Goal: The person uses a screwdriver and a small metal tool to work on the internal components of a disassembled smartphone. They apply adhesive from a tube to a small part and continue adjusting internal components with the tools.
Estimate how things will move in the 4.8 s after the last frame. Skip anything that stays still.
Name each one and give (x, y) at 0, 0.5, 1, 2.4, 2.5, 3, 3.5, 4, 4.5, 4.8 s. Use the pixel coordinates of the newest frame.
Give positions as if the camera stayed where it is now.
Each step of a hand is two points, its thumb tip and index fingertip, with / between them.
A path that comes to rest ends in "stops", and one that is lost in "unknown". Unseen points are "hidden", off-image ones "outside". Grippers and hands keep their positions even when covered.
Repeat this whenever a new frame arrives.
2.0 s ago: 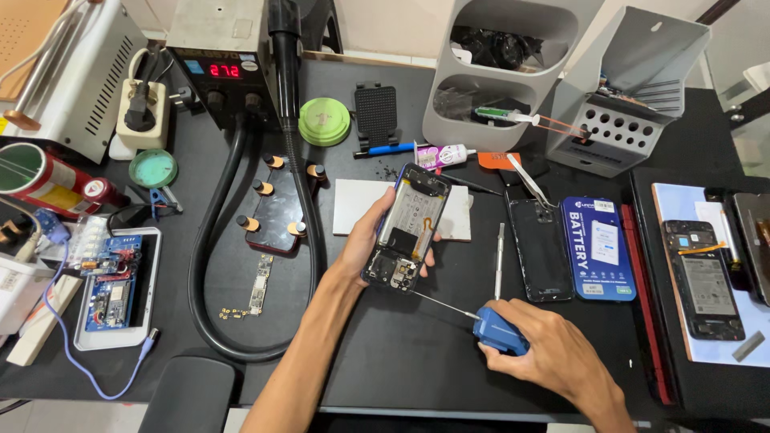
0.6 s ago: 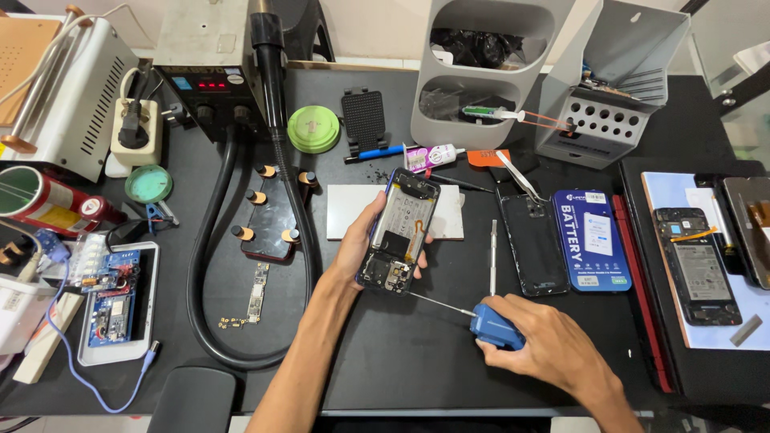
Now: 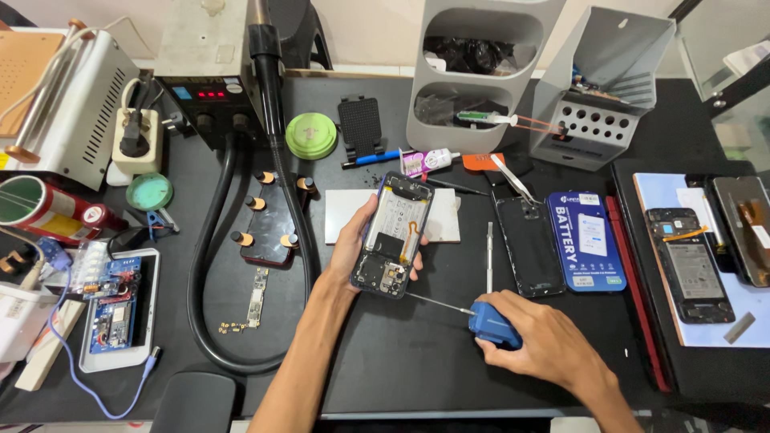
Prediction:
opened smartphone frame with silver battery: (392, 237) (392, 237) (394, 234) (400, 238) (404, 241) (406, 240) (405, 232) (423, 243) (419, 242) (415, 237)
blue electric rotary tool with thin metal shaft: (510, 332) (509, 331) (504, 333) (497, 334) (496, 336) (483, 344) (494, 333) (491, 331) (491, 331) (509, 327)
left hand: (372, 195)/(423, 208) (371, 195)/(422, 208) (372, 193)/(423, 207) (379, 196)/(431, 210) (383, 201)/(434, 214) (381, 201)/(434, 212) (377, 196)/(430, 203) (398, 205)/(450, 214) (394, 205)/(448, 214) (387, 198)/(444, 208)
right hand: (483, 344)/(479, 303) (479, 344)/(474, 300) (476, 345)/(471, 307) (470, 349)/(469, 313) (468, 351)/(465, 310) (457, 362)/(452, 323) (465, 344)/(463, 298) (462, 344)/(461, 302) (463, 346)/(462, 304) (480, 340)/(480, 295)

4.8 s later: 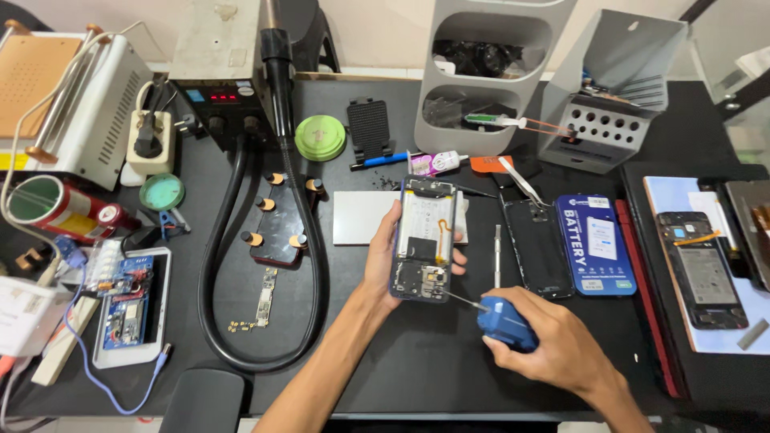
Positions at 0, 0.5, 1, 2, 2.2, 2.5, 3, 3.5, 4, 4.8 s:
blue electric rotary tool with thin metal shaft: (517, 331) (522, 339) (520, 333) (533, 333) (526, 344) (525, 328) (527, 329) (525, 331) (515, 329) (508, 330)
left hand: (395, 200)/(453, 211) (375, 202)/(441, 205) (389, 206)/(452, 211) (389, 207)/(449, 213) (381, 202)/(443, 208) (388, 202)/(451, 209) (392, 205)/(452, 213) (395, 206)/(454, 214) (394, 208)/(454, 218) (386, 212)/(448, 219)
right hand: (488, 343)/(489, 298) (496, 358)/(491, 302) (494, 354)/(489, 298) (511, 354)/(503, 300) (503, 370)/(493, 311) (500, 345)/(492, 294) (504, 349)/(498, 296) (500, 352)/(494, 298) (487, 351)/(483, 299) (482, 345)/(480, 297)

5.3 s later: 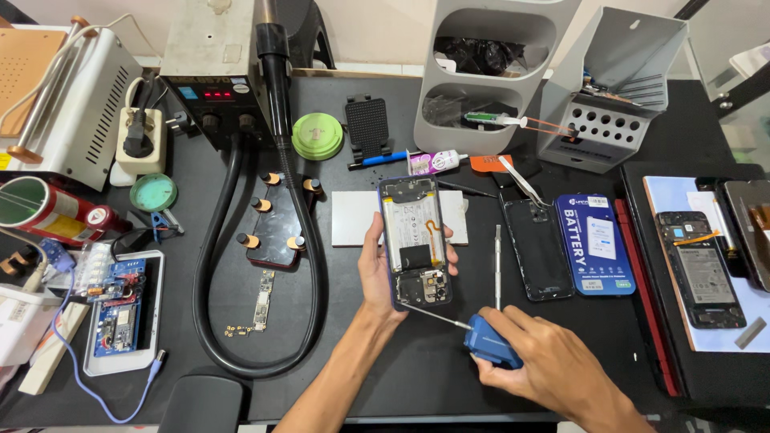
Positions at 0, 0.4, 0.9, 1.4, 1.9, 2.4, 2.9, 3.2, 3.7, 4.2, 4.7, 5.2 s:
opened smartphone frame with silver battery: (415, 243) (410, 242) (389, 233) (397, 239) (434, 299) (422, 287) (423, 284) (417, 290) stops
blue electric rotary tool with thin metal shaft: (505, 349) (497, 350) (480, 371) (482, 363) (527, 347) (529, 351) (527, 348) (543, 329) (556, 297) (552, 299) (558, 300) (555, 305)
left hand: (375, 215)/(441, 216) (369, 216)/(439, 226) (345, 217)/(405, 203) (353, 220)/(412, 208) (430, 276)/(434, 259) (447, 282)/(391, 225) (451, 282)/(414, 236) (466, 280)/(471, 237) (439, 268)/(434, 262) (434, 270)/(421, 264) (438, 275)/(427, 265) (430, 276)/(419, 269)
right hand: (481, 365)/(482, 310) (472, 362)/(478, 312) (454, 378)/(463, 332) (455, 367)/(462, 333) (526, 317)/(494, 302) (521, 325)/(489, 311) (512, 319)/(486, 309) (510, 321)/(494, 310) (517, 315)/(505, 296) (515, 315)/(508, 304) (527, 316)/(512, 304) (520, 318)/(507, 307)

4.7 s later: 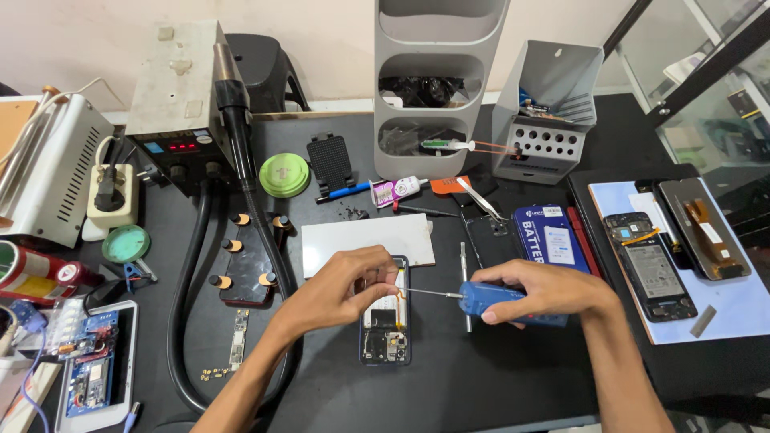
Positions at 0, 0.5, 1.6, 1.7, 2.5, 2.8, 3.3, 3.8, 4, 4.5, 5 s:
blue electric rotary tool with thin metal shaft: (513, 304) (510, 310) (530, 313) (583, 286) (520, 299) (524, 302) (533, 312) (541, 316) (544, 320) (564, 321) (571, 299)
left hand: (397, 292)/(387, 284) (391, 295)/(382, 289) (388, 319)/(382, 313) (343, 287)/(343, 280) (411, 291)/(402, 286) (412, 298)/(403, 294) (413, 312)/(398, 308) (415, 326)/(398, 320) (417, 334)/(404, 327) (404, 344)/(393, 338) (408, 305)/(405, 278)
right hand: (484, 323)/(474, 313) (478, 325)/(470, 317) (517, 331)/(490, 306) (566, 305)/(539, 272) (494, 324)/(479, 288) (501, 329)/(481, 296) (508, 341)/(491, 312) (523, 350)/(500, 324) (532, 357)/(502, 325) (557, 354)/(521, 315) (543, 329)/(521, 279)

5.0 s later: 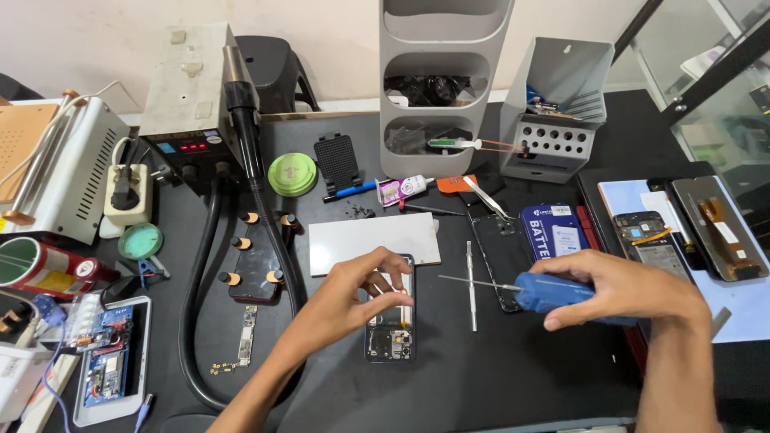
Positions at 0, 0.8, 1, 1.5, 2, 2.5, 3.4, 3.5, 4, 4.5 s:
opened smartphone frame with silver battery: (391, 308) (391, 308) (391, 308) (391, 308) (391, 308) (391, 308) (393, 305) (392, 306) (383, 278) (411, 319)
blue electric rotary tool with thin metal shaft: (573, 298) (541, 314) (543, 320) (555, 345) (569, 326) (507, 372) (461, 358) (461, 356) (473, 352) (492, 327)
left hand: (408, 302)/(405, 276) (409, 317)/(396, 305) (405, 327)/(393, 314) (401, 354)/(395, 342) (337, 242)/(343, 238) (347, 208)/(355, 195) (371, 294)/(362, 276) (372, 292)/(365, 278) (371, 293)/(377, 276) (356, 297)/(407, 296)
right hand: (544, 328)/(523, 278) (519, 351)/(497, 315) (526, 357)/(495, 317) (546, 380)/(516, 330) (546, 351)/(529, 306) (486, 384)/(468, 347) (454, 330)/(422, 320) (453, 328)/(423, 314) (476, 331)/(442, 310) (488, 320)/(458, 301)

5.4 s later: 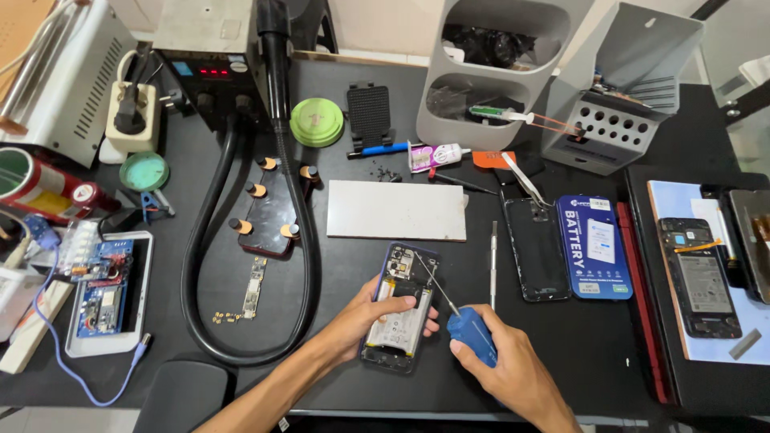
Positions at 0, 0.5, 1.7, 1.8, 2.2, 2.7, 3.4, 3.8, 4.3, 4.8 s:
opened smartphone frame with silver battery: (399, 308) (400, 313) (400, 320) (401, 318) (399, 317) (411, 312) (409, 294) (408, 292) (401, 312) (399, 314)
blue electric rotary tool with thin metal shaft: (480, 345) (480, 346) (484, 341) (484, 340) (498, 340) (606, 332) (592, 345) stops
slim silver metal blade tool: (493, 265) (493, 265) (493, 265) (493, 265) (493, 265) (493, 265) (493, 265) (496, 282) (546, 306) (482, 359)
left hand: (411, 300)/(418, 285) (415, 308)/(422, 288) (416, 315)/(424, 293) (416, 315)/(424, 293) (418, 315)/(427, 293) (431, 313)/(437, 280) (441, 327)/(430, 260) (434, 323)/(429, 262) (421, 347)/(423, 284) (428, 347)/(420, 281)
right hand: (451, 342)/(462, 317) (451, 341)/(463, 326) (460, 342)/(471, 331) (459, 343)/(470, 331) (466, 330)/(481, 312) (575, 314)/(617, 292) (492, 307)/(510, 309) (513, 315)/(530, 308) (552, 316)/(566, 306) (466, 342)/(476, 334)

